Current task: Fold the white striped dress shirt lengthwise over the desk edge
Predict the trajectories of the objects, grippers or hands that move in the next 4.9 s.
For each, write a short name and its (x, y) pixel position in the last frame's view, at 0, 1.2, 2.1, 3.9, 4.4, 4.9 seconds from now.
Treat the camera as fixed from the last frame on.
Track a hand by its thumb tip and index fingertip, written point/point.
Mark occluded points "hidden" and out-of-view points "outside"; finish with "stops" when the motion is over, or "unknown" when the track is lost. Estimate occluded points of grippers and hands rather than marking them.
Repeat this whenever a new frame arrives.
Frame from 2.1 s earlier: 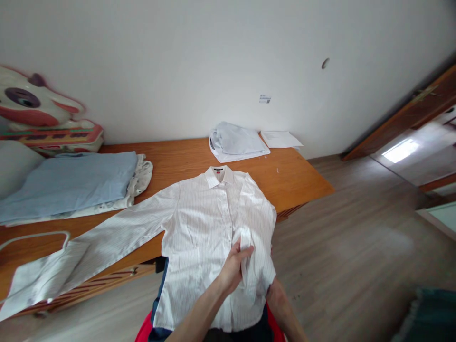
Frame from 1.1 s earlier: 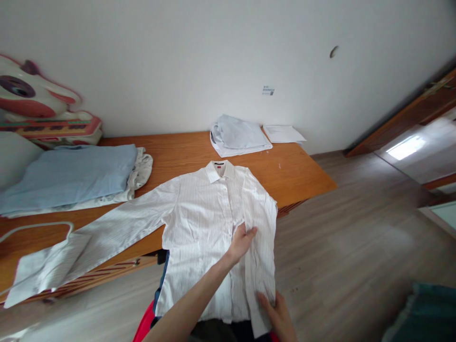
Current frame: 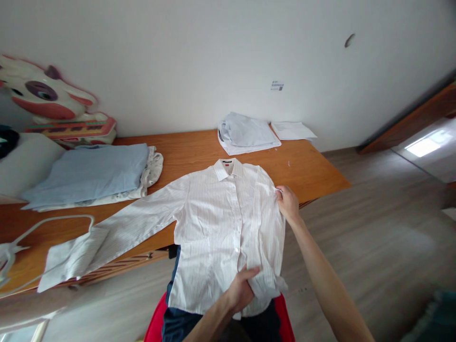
white striped dress shirt: (227, 235) (228, 237) (230, 238) (235, 239) stops
left hand: (261, 272)/(268, 265) (180, 280)/(178, 280) (178, 296)/(176, 295) (159, 262)/(170, 254) (174, 227)/(185, 218) (185, 223)/(189, 218)
right hand: (279, 192)/(276, 188) (260, 203)/(259, 190) (260, 204)/(261, 189) unknown

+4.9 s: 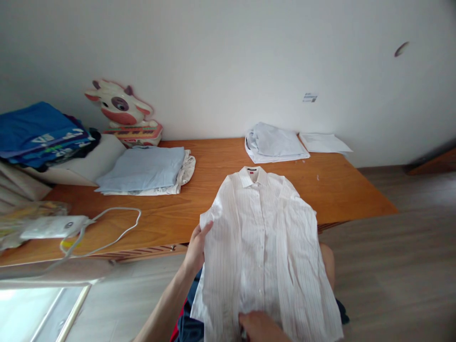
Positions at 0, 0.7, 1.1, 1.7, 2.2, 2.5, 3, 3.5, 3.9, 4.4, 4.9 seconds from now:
white striped dress shirt: (260, 247) (260, 247) (259, 245) (259, 243) (263, 235) (261, 245) (261, 245) (260, 244) (260, 243) (256, 248) (257, 246)
left hand: (213, 223)/(215, 219) (215, 223)/(217, 216) (214, 224)/(214, 217) (209, 224)/(204, 217) (211, 258)/(205, 250) (208, 247)/(209, 241) (210, 217)/(208, 212) (209, 214)/(198, 210) (204, 213)/(195, 205) (200, 213)/(201, 210) (201, 214)/(198, 207)
right hand: (236, 340)/(233, 334) (233, 187)/(234, 188) (230, 187)/(232, 186) (231, 182)/(231, 180) (238, 235)/(240, 238) (237, 253)/(239, 259) (232, 277)/(235, 278) (220, 320)/(223, 319) (226, 267)/(229, 265) (227, 191)/(224, 187) (230, 191)/(226, 190)

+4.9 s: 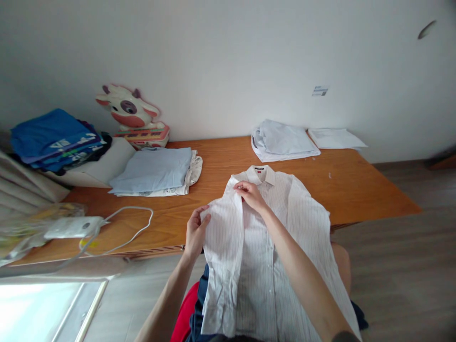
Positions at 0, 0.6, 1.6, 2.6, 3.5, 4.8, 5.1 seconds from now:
left hand: (210, 214)/(207, 208) (214, 217)/(212, 209) (206, 209)/(205, 210) (207, 215)/(208, 212) (219, 217)/(228, 210) (234, 194)/(229, 179) (239, 204)/(235, 187)
right hand: (239, 191)/(234, 190) (236, 185)/(232, 178) (228, 180)/(229, 175) (302, 284)/(297, 262) (330, 279)/(318, 261) (325, 275)/(324, 257) (322, 273)/(326, 266)

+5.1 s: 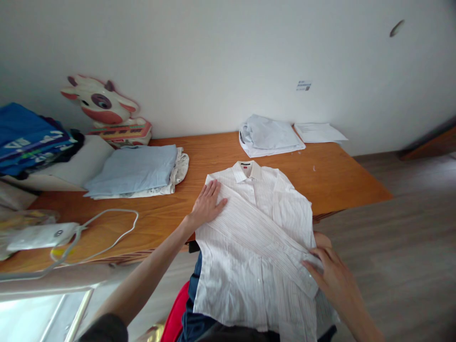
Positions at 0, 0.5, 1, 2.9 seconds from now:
left hand: (226, 200)/(222, 184) (215, 187)/(219, 185) (212, 182)/(209, 189) unknown

